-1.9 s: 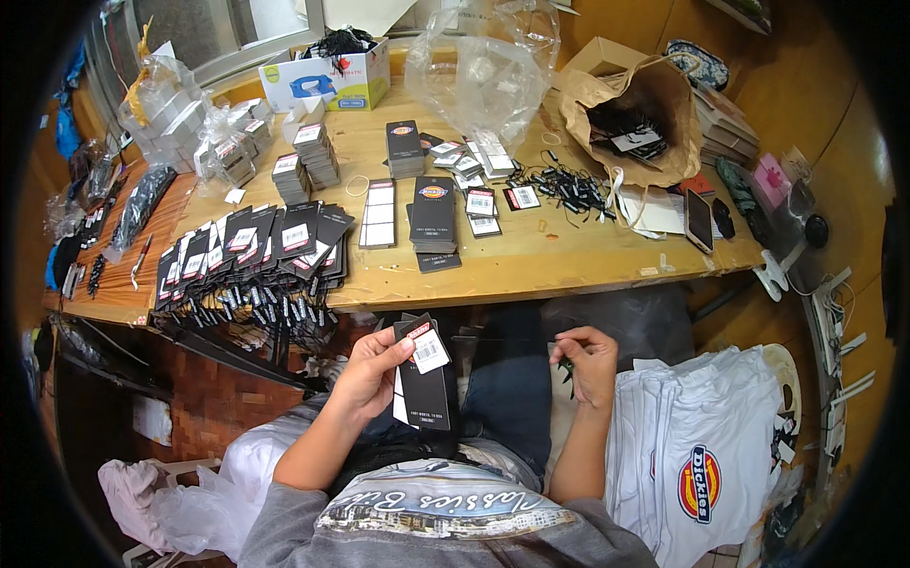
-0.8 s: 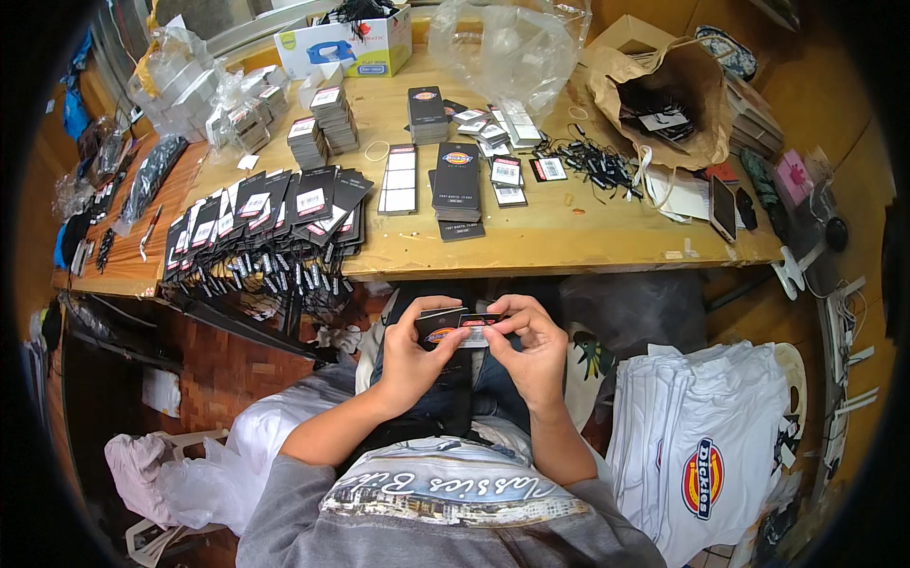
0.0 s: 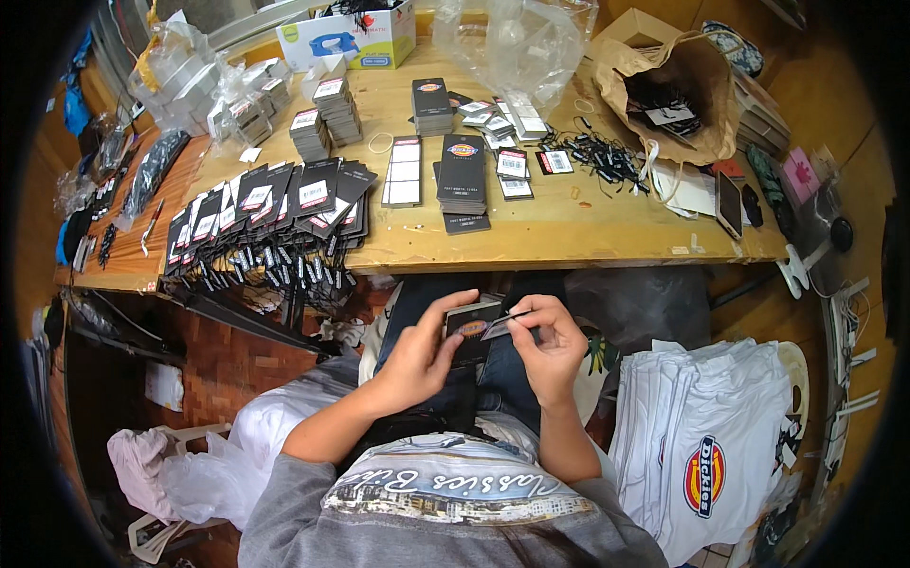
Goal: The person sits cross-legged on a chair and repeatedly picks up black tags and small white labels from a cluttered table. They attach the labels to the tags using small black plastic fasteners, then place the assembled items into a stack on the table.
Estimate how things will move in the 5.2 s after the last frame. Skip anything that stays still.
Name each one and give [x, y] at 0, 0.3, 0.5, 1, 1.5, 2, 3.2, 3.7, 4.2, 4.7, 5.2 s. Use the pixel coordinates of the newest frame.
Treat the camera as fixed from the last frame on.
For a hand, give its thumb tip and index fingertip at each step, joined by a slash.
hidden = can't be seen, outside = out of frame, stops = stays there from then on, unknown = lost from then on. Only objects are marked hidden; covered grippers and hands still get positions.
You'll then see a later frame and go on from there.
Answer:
black hang tag set with barcode label: [476, 321] [481, 327] [491, 328] [486, 336] [484, 349] [447, 372] [466, 357] [466, 362] [441, 378] [400, 397] [339, 422]
left hand: [464, 338]/[471, 295] [466, 340]/[475, 307] [463, 346]/[482, 315] [461, 338]/[477, 318] [461, 349]/[479, 339] [463, 334]/[461, 332] [473, 344]/[472, 314] [475, 353]/[476, 315] [477, 366]/[483, 316] [401, 378]/[457, 388] [345, 400]/[340, 379]
right hand: [506, 327]/[516, 322] [499, 334]/[511, 329] [496, 334]/[508, 328] [490, 344]/[507, 339] [488, 345]/[503, 341] [468, 347]/[481, 335] [498, 338]/[493, 330] [493, 344]/[490, 338] [484, 354]/[481, 353] [474, 386]/[468, 380] [408, 168]/[401, 169]

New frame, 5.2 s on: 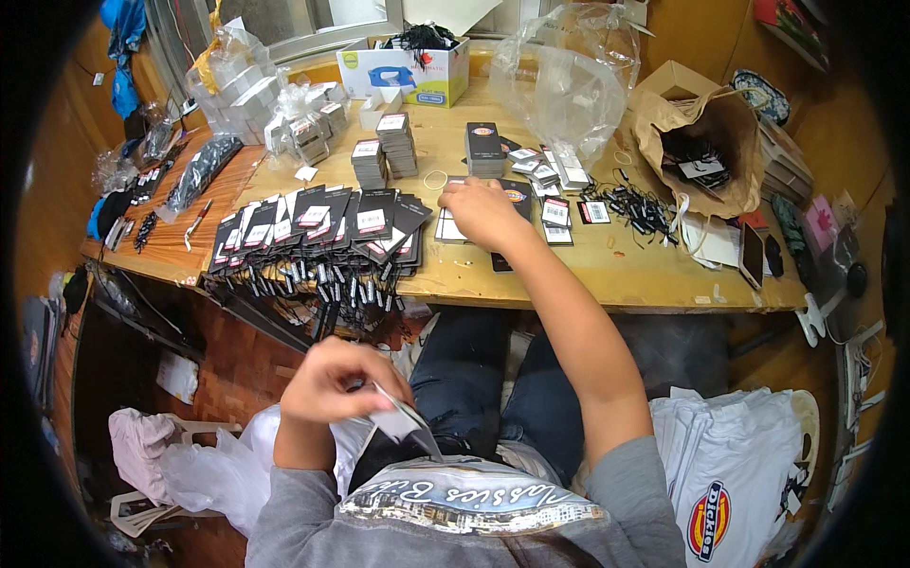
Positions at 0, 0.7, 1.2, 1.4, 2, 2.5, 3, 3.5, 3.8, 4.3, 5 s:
black hang tag set with barcode label: [405, 422] [410, 322] [449, 235] [450, 236] [454, 243] [442, 248] stops
stack of long white tags: [451, 217] [490, 222] [496, 215] stops
black Dickies hang tag set: [516, 199] [516, 199] [516, 199] [516, 199] [516, 199] [516, 199] [531, 216] [539, 190] [520, 208] [500, 271] [522, 318]
left hand: [392, 411]/[388, 392] [362, 308]/[345, 291] [443, 279]/[447, 270] [437, 287]/[448, 259] [431, 284]/[451, 254] [435, 268]/[439, 247] [492, 236]/[484, 176] [488, 168]/[480, 141] [516, 178]/[511, 168] [495, 240]/[495, 230] [521, 291]/[518, 280]
right hand: [458, 206]/[451, 206] [498, 210]/[477, 212] [571, 229]/[550, 214] [484, 284]/[488, 265] [473, 353]/[458, 338] [456, 349]/[450, 333] [537, 223]/[548, 183] [547, 169]/[555, 150] [536, 171]/[541, 160] [568, 211]/[579, 191] [601, 219]/[602, 215]

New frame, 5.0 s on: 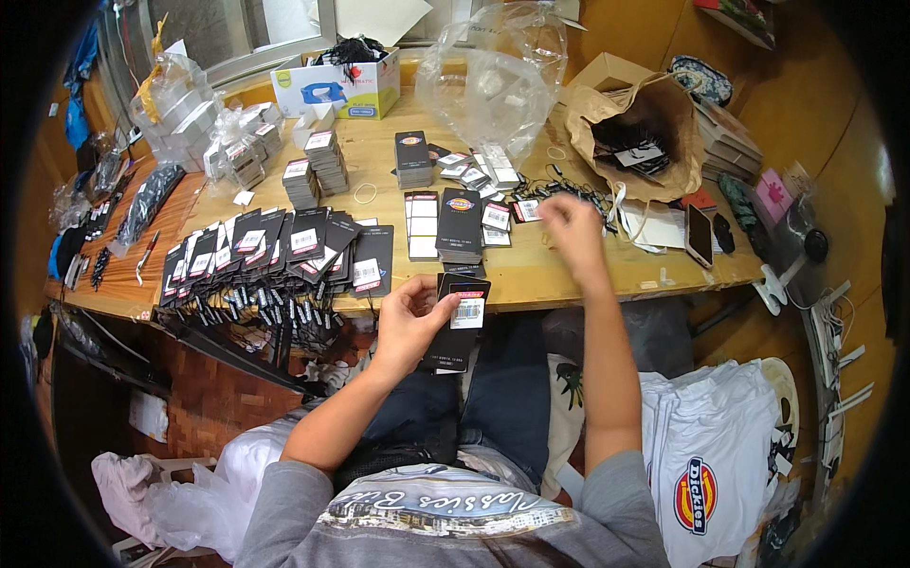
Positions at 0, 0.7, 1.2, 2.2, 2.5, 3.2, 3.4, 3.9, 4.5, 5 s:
black Dickies hang tag set: [456, 324] [455, 327] [461, 334] [457, 363] [453, 356] [455, 367] [439, 337] [441, 333] [452, 348] [474, 332]
black string fastener: hidden [596, 128] [597, 131] [506, 293] [475, 342] [515, 331] hidden hidden hidden hidden
left hand: [456, 297]/[453, 287] [451, 306]/[454, 297] [456, 315]/[461, 308] [461, 347]/[461, 340] [452, 358]/[451, 347] [462, 353]/[462, 351] [430, 313]/[431, 306] [450, 328]/[420, 317] [463, 352]/[439, 335] [450, 347]/[453, 319]
right hand: [534, 217]/[536, 213] [598, 131]/[590, 129] [602, 140]/[595, 135] [507, 307]/[493, 288] [489, 342]/[480, 337] [616, 314]/[599, 305] [574, 332]/[573, 320] [478, 346]/[490, 338] [478, 347]/[488, 344] [491, 347]/[502, 340]

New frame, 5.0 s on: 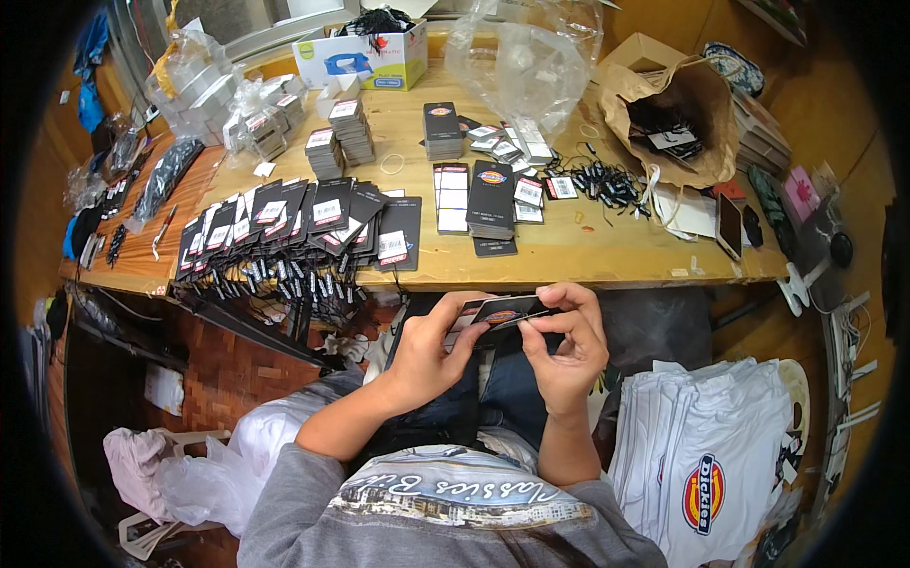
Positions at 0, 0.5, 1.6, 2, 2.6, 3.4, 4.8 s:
black Dickies hang tag set: [505, 311] [516, 322] [482, 369] [455, 312] [477, 351] [482, 364] [419, 230]
black string fastener: hidden hidden hidden [497, 329] [531, 340] [514, 344] [432, 306]
left hand: [478, 326]/[483, 296] [481, 333]/[504, 312] [486, 336]/[489, 328] [432, 295]/[422, 293] [491, 331]/[501, 328] [506, 346]/[502, 321] [400, 268]/[407, 248]
right hand: [521, 328]/[534, 321] [518, 327]/[533, 323] [494, 342]/[510, 329] [511, 341]/[513, 338] [526, 346]/[527, 330] [524, 341]/[520, 338] [434, 341]/[434, 327]

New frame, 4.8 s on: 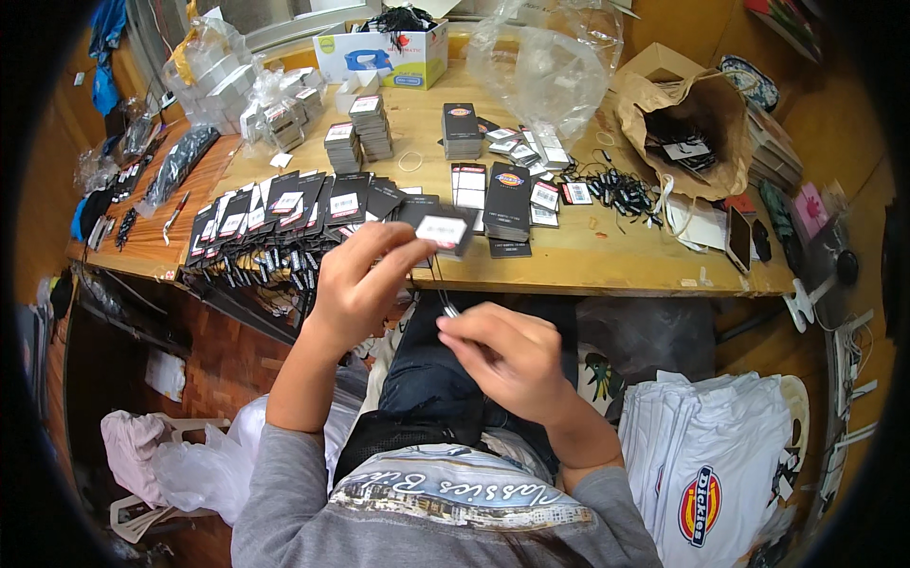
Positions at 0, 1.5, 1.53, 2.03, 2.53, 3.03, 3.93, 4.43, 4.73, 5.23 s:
black Dickies hang tag set: [508, 196] [533, 170] [534, 172] [505, 168] [515, 169] [476, 211] [509, 308] [510, 318] [513, 318] [569, 251]
black string fastener: [446, 302] hidden hidden hidden hidden hidden [414, 274] stops
black string fastener: hidden hidden hidden hidden hidden hidden [620, 209] [652, 128] [659, 129] [597, 181]
left hand: [416, 264]/[425, 244] [471, 177]/[472, 134] [470, 168]/[471, 129] [475, 126]/[466, 117] [494, 125]/[485, 130] [476, 159]/[485, 166] [512, 283]/[514, 270] [512, 296]/[516, 283] [516, 296]/[521, 284] [582, 230]/[586, 226]
right hand: [447, 337]/[449, 324] [541, 143]/[538, 124] [540, 144]/[536, 125] [517, 130]/[523, 120] [528, 130]/[528, 123] [547, 199]/[559, 179] [617, 215]/[622, 219] [666, 127]/[661, 125] [673, 120]/[665, 116] [608, 177]/[600, 171]

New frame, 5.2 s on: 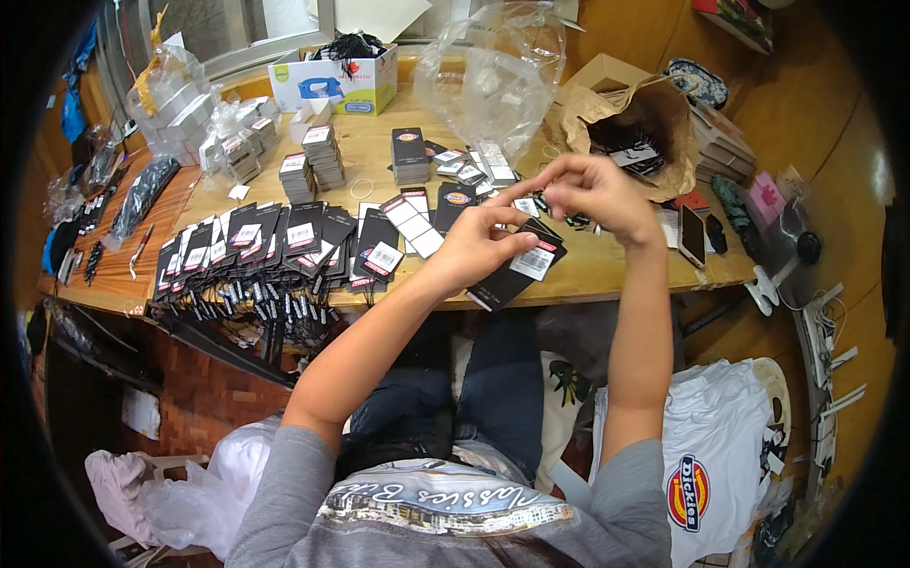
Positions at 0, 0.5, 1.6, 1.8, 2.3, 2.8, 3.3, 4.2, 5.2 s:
black Dickies hang tag set: [516, 266] [460, 282] [406, 355] [417, 357] [420, 349] [429, 360] [439, 356] [457, 349] [442, 377]
black string fastener: [542, 196] [518, 269] [519, 323] hidden hidden hidden hidden hidden hidden
left hand: [530, 244]/[534, 240] [456, 254]/[463, 246] [400, 326]/[403, 321] [403, 328]/[409, 317] [432, 345]/[414, 336] [438, 364]/[426, 350] [427, 368]/[432, 336] [423, 367]/[447, 343] [430, 372]/[441, 365]
right hand: [553, 191]/[545, 186] [536, 286]/[523, 282] [647, 313]/[639, 311] [531, 332]/[535, 324] [456, 356]/[461, 351] [450, 360]/[456, 359] [465, 356]/[476, 353] [460, 355]/[472, 352] [448, 369]/[464, 365]

